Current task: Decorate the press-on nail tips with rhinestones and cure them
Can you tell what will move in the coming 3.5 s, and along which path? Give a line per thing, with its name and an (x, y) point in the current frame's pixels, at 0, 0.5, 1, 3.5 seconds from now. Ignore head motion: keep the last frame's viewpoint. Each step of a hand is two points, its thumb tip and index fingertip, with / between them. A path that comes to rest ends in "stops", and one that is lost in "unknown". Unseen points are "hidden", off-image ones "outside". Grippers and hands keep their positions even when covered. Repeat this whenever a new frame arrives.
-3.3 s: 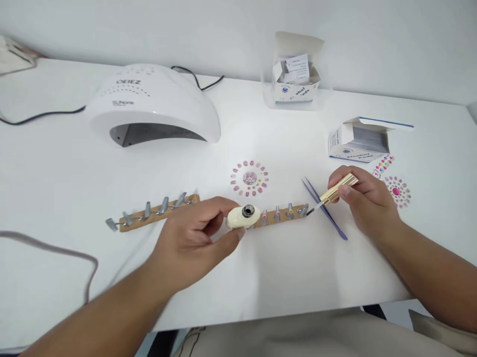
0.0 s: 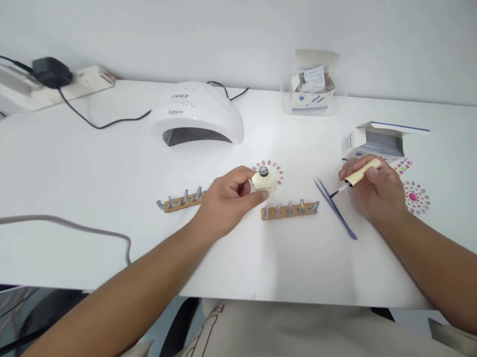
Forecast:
cream gel polish bottle: (264, 180) (303, 170) (301, 173) (299, 176)
gold polish cap with brush: (362, 173) (373, 149) (335, 147) (311, 162)
wooden holder with nail tips: (290, 210) (290, 210) (290, 210) (170, 162)
left hand: (262, 195)/(259, 191) (300, 180)/(299, 177) (294, 182)/(294, 181) (162, 182)/(150, 179)
right hand: (366, 166)/(356, 171) (380, 150)/(367, 152) (333, 148)/(331, 155) (358, 188)/(351, 174)

